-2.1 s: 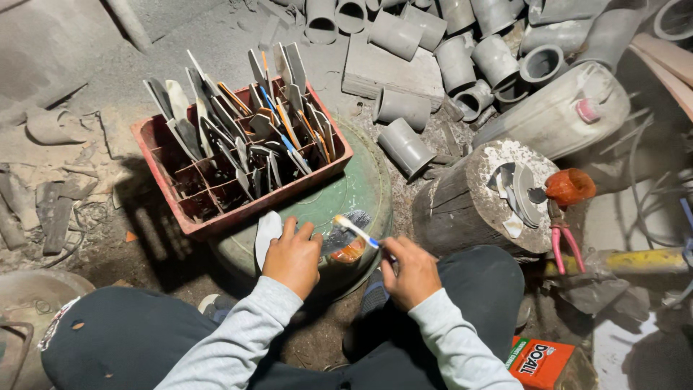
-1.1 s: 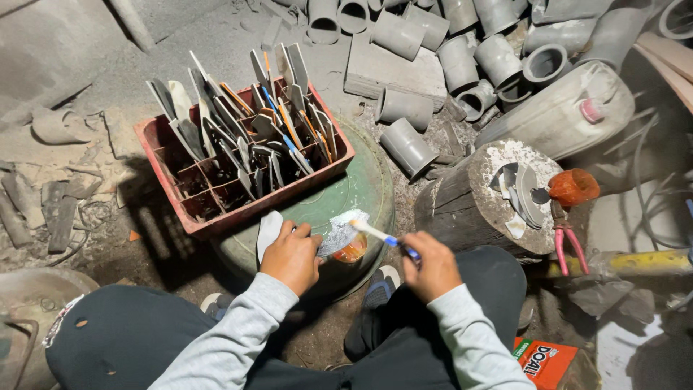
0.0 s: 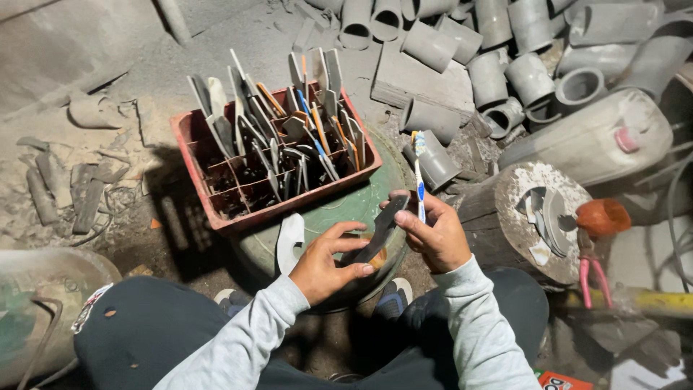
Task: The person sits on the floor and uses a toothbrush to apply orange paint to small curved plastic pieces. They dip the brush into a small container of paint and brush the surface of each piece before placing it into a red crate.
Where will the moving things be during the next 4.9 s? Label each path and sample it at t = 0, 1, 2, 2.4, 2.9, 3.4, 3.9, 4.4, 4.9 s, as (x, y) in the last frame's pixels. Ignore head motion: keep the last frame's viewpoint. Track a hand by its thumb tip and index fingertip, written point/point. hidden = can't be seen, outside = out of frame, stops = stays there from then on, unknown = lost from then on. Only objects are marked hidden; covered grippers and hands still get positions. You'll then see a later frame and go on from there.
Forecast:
blue and white toothbrush: (419, 182) (319, 123) (307, 152) (305, 152) (349, 135) (391, 233) (387, 249) (396, 251) (406, 278)
dark grey curved plastic piece: (381, 231) (252, 151) (249, 153) (248, 152) (248, 152) hidden hidden hidden hidden
white curved plastic piece: (288, 243) (288, 243) (288, 243) (288, 243) (288, 243) (301, 241) (295, 235) (308, 243) (318, 238)
left hand: (371, 271)/(370, 244) (267, 171)/(249, 143) (266, 173)/(247, 142) (264, 174)/(249, 146) (276, 198)/(277, 185) (301, 253)/(283, 242) (292, 248)/(267, 236) (303, 231)/(300, 239) (292, 226)/(305, 231)
right hand: (401, 216)/(395, 193) (320, 160)/(318, 138) (331, 174)/(320, 159) (322, 189)/(305, 144) (361, 164)/(356, 154) (410, 246)/(408, 234) (402, 261)/(403, 245) (415, 258)/(414, 245) (426, 289)/(427, 279)

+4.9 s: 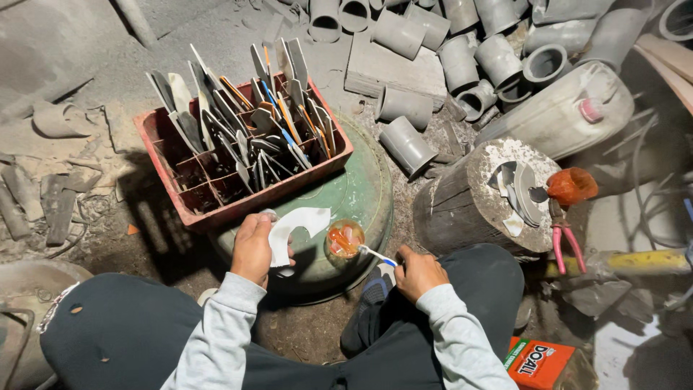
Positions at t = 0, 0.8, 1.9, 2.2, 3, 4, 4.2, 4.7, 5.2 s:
blue and white toothbrush: (380, 257) (377, 228) (421, 210) (450, 223) (388, 207) (350, 196) (390, 282) (387, 236) (365, 240)
white curved plastic piece: (290, 224) (316, 222) (327, 216) (347, 234) (331, 223) (285, 256) (272, 189) (286, 180) (292, 191)
left hand: (263, 215)/(278, 219) (288, 216)/(304, 221) (298, 218)/(308, 215) (319, 228)/(330, 226) (305, 223)/(314, 214) (286, 258)/(278, 238) (244, 202)/(264, 199) (249, 183)/(271, 185) (263, 189)/(276, 191)
right hand: (399, 265)/(400, 256) (397, 244)/(397, 236) (428, 230)/(431, 221) (414, 221)/(397, 220) (342, 230)/(343, 222) (293, 210)/(285, 212) (352, 273)/(330, 285) (405, 252)/(406, 239) (383, 256)/(384, 240)

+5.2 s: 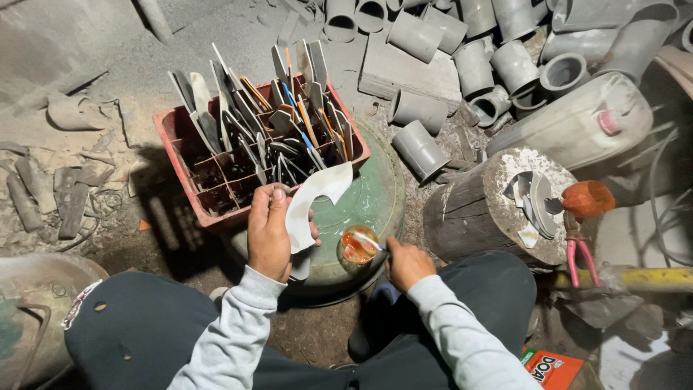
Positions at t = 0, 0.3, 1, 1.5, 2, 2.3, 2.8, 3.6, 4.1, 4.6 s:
blue and white toothbrush: (372, 243) (391, 259) (394, 268) (396, 223) (391, 242) (403, 236) (396, 223) (372, 233) (362, 238) (372, 240)
white curved plastic piece: (307, 195) (313, 196) (311, 194) (330, 209) (341, 207) (336, 208) (337, 214) (336, 214) (333, 224) (329, 220)
left hand: (277, 191)/(289, 193) (284, 191)/(297, 196) (282, 191)/(298, 197) (302, 205)/(314, 215) (303, 207)/(311, 211) (304, 205)/(313, 213) (306, 208)/(315, 211) (306, 213)/(311, 210) (293, 206)/(310, 210) (288, 206)/(304, 209)
right hand: (390, 260)/(391, 244) (406, 276)/(412, 264) (412, 284)/(417, 275) (411, 241)/(410, 230) (412, 257)/(404, 245) (426, 254)/(422, 245) (408, 244)/(406, 232) (389, 250)/(389, 241) (378, 262)/(373, 249) (385, 263)/(380, 247)

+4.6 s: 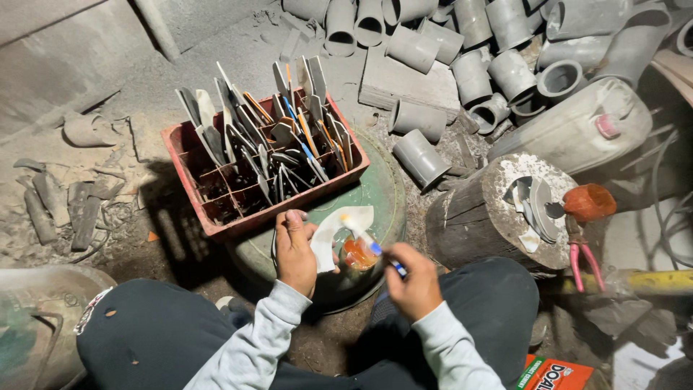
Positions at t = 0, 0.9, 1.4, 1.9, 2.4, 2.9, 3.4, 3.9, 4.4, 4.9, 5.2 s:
blue and white toothbrush: (371, 245) (372, 244) (376, 238) (414, 214) (362, 242) (401, 233) (396, 233) (409, 236) (393, 257) (394, 261) (407, 252)
white curved plastic piece: (329, 226) (320, 213) (330, 213) (335, 220) (317, 208) (347, 252) (352, 270) (357, 280) (345, 263) stops
left hand: (289, 213)/(305, 216) (282, 213)/(295, 215) (294, 215)/(306, 219) (296, 214)/(311, 217) (289, 224)/(298, 209) (325, 268)/(364, 242) (332, 272)/(353, 258) (337, 278)/(346, 269) (329, 281)/(335, 255) stops
right hand: (385, 268)/(379, 252) (390, 266)/(385, 253) (393, 250)/(391, 241) (426, 231)/(425, 224) (342, 260)/(339, 271) (397, 265)/(393, 268) (416, 254)/(415, 248) (430, 255)/(428, 239) (416, 281)/(411, 262) (416, 285)/(409, 269) (429, 264)/(422, 253)

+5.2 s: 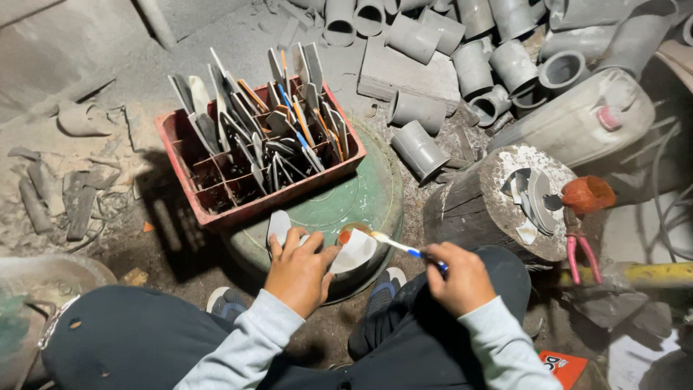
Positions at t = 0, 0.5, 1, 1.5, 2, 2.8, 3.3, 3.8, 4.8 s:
blue and white toothbrush: (407, 248) (397, 245) (366, 243) (392, 248) (394, 272) (393, 250) (407, 234) (371, 257) (408, 231)
white curved plastic piece: (348, 255) (324, 241) (329, 244) (332, 243) (332, 242) (343, 253) (348, 255) (346, 249) (338, 243)
left hand: (327, 277)/(333, 252) (310, 261)/(312, 237) (313, 269)/(317, 242) (314, 269)/(319, 243) (314, 267)/(318, 244) (324, 271)/(328, 254) (323, 268)/(332, 251) (324, 268)/(327, 252) (322, 268)/(327, 242)
right hand: (429, 261)/(423, 250) (423, 259)/(422, 244) (384, 251)/(379, 244) (408, 255)/(409, 253) (413, 280)/(414, 274) (411, 273)/(409, 261) (422, 252)/(421, 242) (400, 272)/(396, 255) (425, 247)/(423, 239)

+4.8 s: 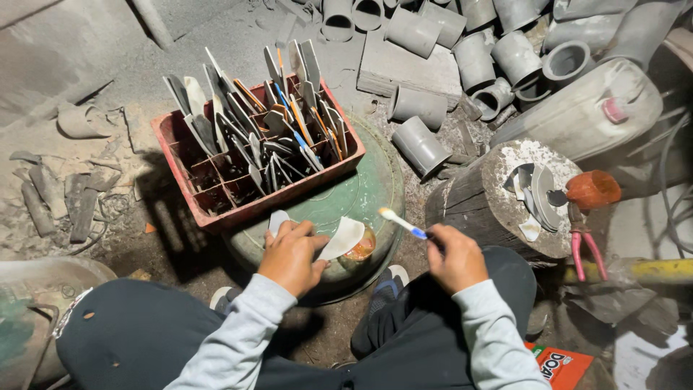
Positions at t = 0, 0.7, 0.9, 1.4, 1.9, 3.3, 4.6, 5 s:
blue and white toothbrush: (409, 226) (409, 223) (409, 222) (409, 222) (410, 222) (405, 187) (406, 189) (388, 191)
light grey curved plastic piece: (276, 223) (276, 223) (276, 223) (276, 223) (276, 223) (276, 223) (276, 223) (286, 235)
left hand: (323, 265)/(327, 240) (307, 143)/(305, 140) (306, 148)/(304, 147) (307, 139)/(301, 141) (309, 146)/(304, 148) (308, 140)/(302, 142) (289, 198)/(292, 183) (288, 245)/(276, 237)
right hand: (427, 243)/(425, 235) (424, 234)/(422, 229) (425, 233)/(422, 229) (426, 233)/(421, 229) (427, 232)/(422, 228) (400, 204)/(393, 201) (406, 204)/(405, 200) (404, 213)/(401, 203)

